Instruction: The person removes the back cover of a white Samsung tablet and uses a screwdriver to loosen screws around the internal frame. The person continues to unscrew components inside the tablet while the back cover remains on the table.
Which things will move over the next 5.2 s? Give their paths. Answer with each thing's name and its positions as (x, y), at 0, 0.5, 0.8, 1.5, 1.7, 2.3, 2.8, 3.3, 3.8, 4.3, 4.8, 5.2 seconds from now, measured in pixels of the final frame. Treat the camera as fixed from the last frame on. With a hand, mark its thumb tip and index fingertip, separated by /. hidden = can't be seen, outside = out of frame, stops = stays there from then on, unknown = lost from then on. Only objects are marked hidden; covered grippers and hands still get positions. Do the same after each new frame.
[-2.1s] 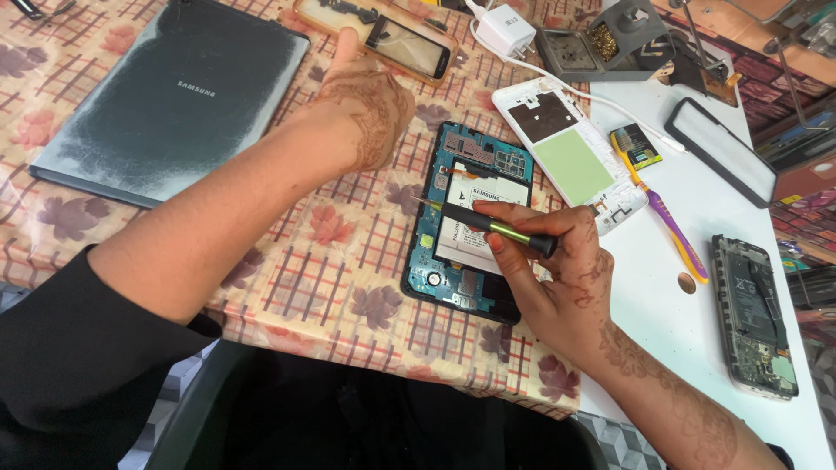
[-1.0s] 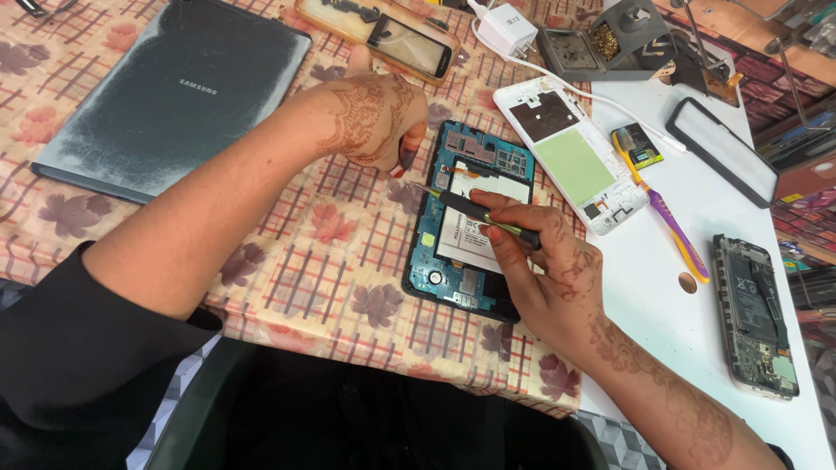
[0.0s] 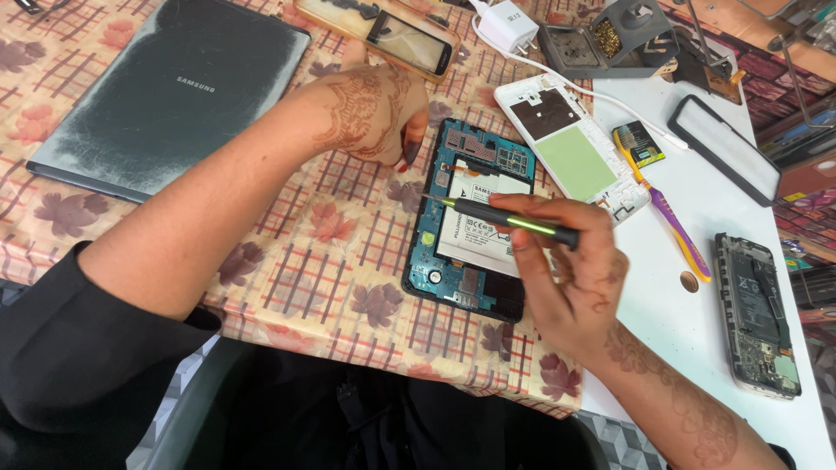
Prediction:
black and green precision screwdriver: (504, 218) (567, 262) (555, 268) (548, 268) (549, 269) (548, 272) (546, 273) (547, 274) (548, 274) (545, 275) (506, 289) (506, 284)
left hand: (383, 164)/(397, 148) (453, 276)/(512, 178) (444, 303)/(516, 197) (443, 303)/(520, 206) (443, 304)/(517, 206) (425, 292)/(508, 201) stops
right hand: (520, 233)/(537, 211) (609, 268)/(619, 240) (599, 264)/(606, 244) (581, 259)/(597, 243) (579, 260)/(598, 246) (576, 261)/(598, 247) (571, 264)/(594, 247) (572, 261)/(598, 245) (578, 267)/(597, 245) (569, 269)/(594, 248) (504, 308)/(554, 255) (486, 316)/(560, 255)

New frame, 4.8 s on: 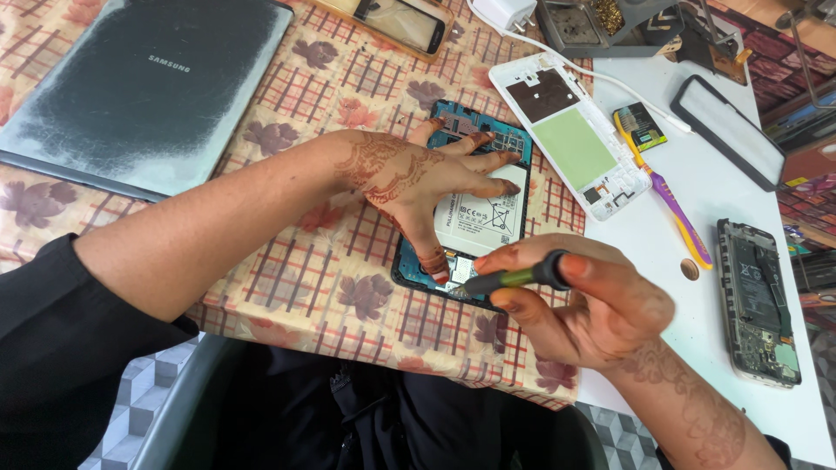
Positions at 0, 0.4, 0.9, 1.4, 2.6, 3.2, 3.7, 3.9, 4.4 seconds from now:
black and green precision screwdriver: (507, 279) (507, 274) (510, 269) (508, 277) (523, 267) (522, 264) (513, 267) (524, 276) (514, 304)
left hand: (419, 284)/(506, 189) (420, 282)/(505, 190) (421, 280)/(506, 187) (419, 282)/(507, 190) (434, 292)/(498, 235) (455, 292)/(486, 275) (456, 267)/(503, 223) (426, 292)/(514, 245) (431, 288)/(529, 210)
right hand: (504, 299)/(560, 244) (485, 306)/(565, 243) (488, 301)/(554, 238) (491, 301)/(558, 251) (506, 312)/(594, 247) (495, 312)/(597, 228) (502, 287)/(562, 241) (468, 309)/(527, 243) (500, 304)/(552, 295)

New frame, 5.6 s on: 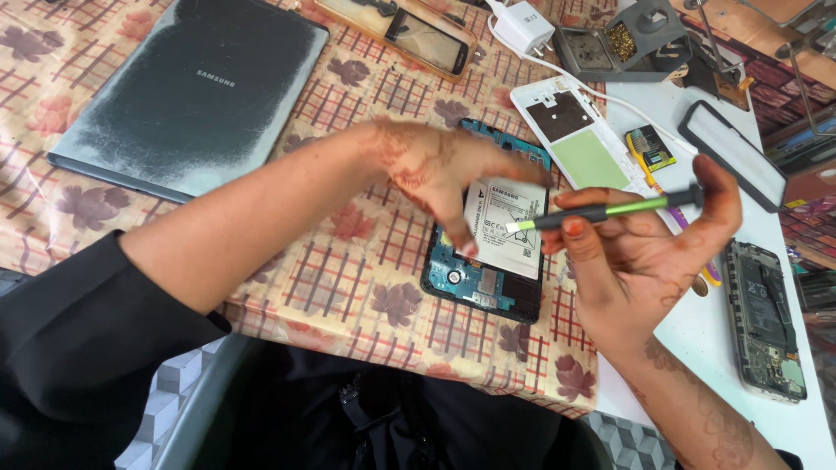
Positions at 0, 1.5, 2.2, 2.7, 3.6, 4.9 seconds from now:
black and green precision screwdriver: (604, 210) (543, 192) (628, 136) (637, 156) (608, 147) (600, 137)
left hand: (456, 255)/(541, 198) (444, 116)/(452, 85) (488, 188)/(498, 118) (473, 194)/(487, 137) (470, 201)/(484, 141) (500, 214)/(515, 149)
right hand: (577, 221)/(688, 171) (574, 203)/(580, 180) (659, 134)/(669, 124) (689, 148)/(689, 134) (651, 141)/(654, 131) (608, 126)/(661, 106)

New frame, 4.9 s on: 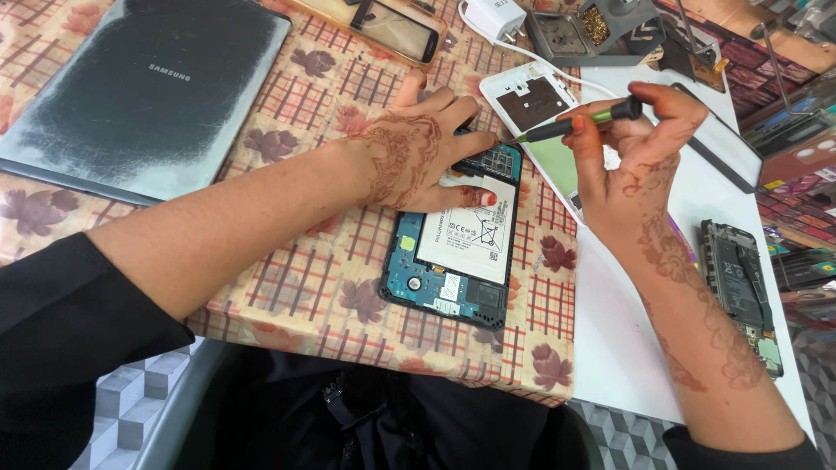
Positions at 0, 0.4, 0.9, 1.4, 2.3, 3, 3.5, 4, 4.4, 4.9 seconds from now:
black and green precision screwdriver: (572, 125) (561, 95) (540, 104) (542, 97) (556, 95) (541, 101) (552, 95) (558, 101) (561, 99) (563, 96)
left hand: (476, 206)/(490, 140) (477, 206)/(488, 144) (474, 205)/(488, 142) (472, 203)/(487, 144) (477, 205)/(483, 143) (476, 204)/(483, 144) (474, 212)/(468, 132) (462, 208)/(467, 123) (461, 208)/(469, 123) (469, 198)/(486, 141)
right hand: (580, 115)/(631, 93) (553, 102)/(618, 48) (525, 118)/(592, 68) (521, 117)/(596, 55) (549, 107)/(617, 69) (524, 107)/(580, 77) (535, 99)/(612, 58) (529, 113)/(617, 60) (529, 108)/(617, 63) (541, 103)/(631, 63)

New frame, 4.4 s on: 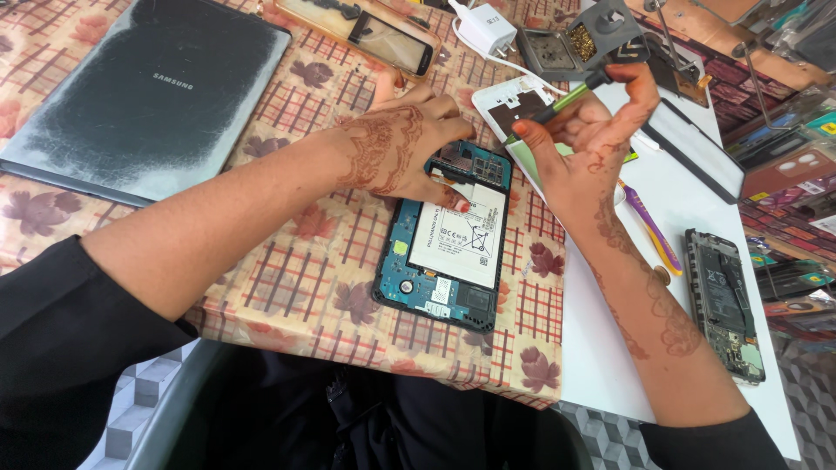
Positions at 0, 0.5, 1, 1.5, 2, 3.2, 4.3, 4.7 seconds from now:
black and green precision screwdriver: (553, 110) (555, 107) (559, 104) (516, 113) (507, 120) (485, 141) (475, 159) (470, 162)
left hand: (457, 214)/(465, 132) (465, 204)/(482, 149) (405, 107)/(421, 97) (357, 108)/(373, 91) (365, 124)/(390, 130) (386, 148)/(404, 143) (374, 150)/(380, 130) (376, 149)/(380, 127)
right hand: (522, 118)/(605, 77) (534, 114)/(619, 77) (552, 105)/(626, 94) (525, 125)/(536, 112) (517, 129)/(526, 117) (502, 154)/(512, 136) (499, 163)/(515, 146) (492, 171)/(502, 152)

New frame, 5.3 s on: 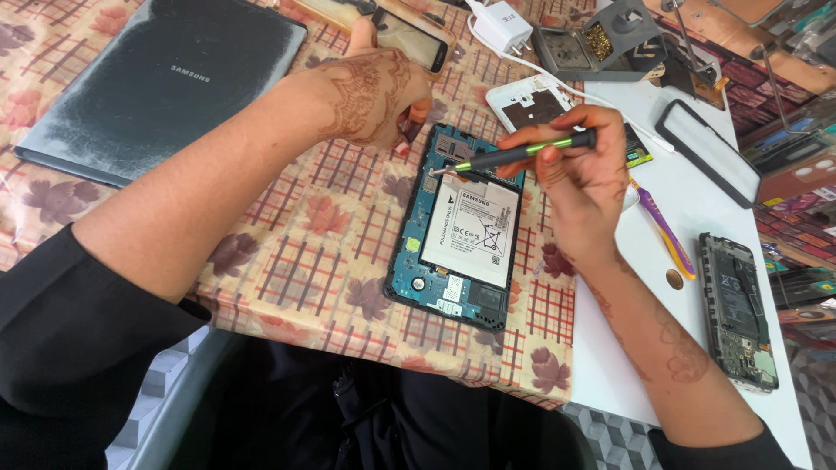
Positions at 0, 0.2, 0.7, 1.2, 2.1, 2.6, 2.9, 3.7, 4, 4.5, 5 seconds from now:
black and green precision screwdriver: (513, 154) (531, 154) (532, 183) (525, 212) (527, 157) (516, 160) (505, 166) (498, 167) (492, 169) (491, 167) (502, 166)
left hand: (392, 147)/(402, 125) (415, 161)/(443, 102) (438, 222)/(480, 117) (436, 250)/(490, 144) (439, 186)/(454, 146) (440, 182)/(452, 139) (431, 192)/(457, 133) (418, 204)/(455, 140) (416, 207)/(453, 140) (418, 209)/(454, 146) (420, 216)/(455, 150)
right hand: (544, 150)/(561, 130) (564, 140)/(573, 120) (555, 155)/(555, 136) (550, 181)/(546, 160) (561, 134)/(564, 123) (549, 137)/(554, 127) (535, 142)/(540, 129) (526, 136)/(520, 137) (519, 139)/(515, 140) (517, 138)/(513, 143) (530, 133)/(530, 132)

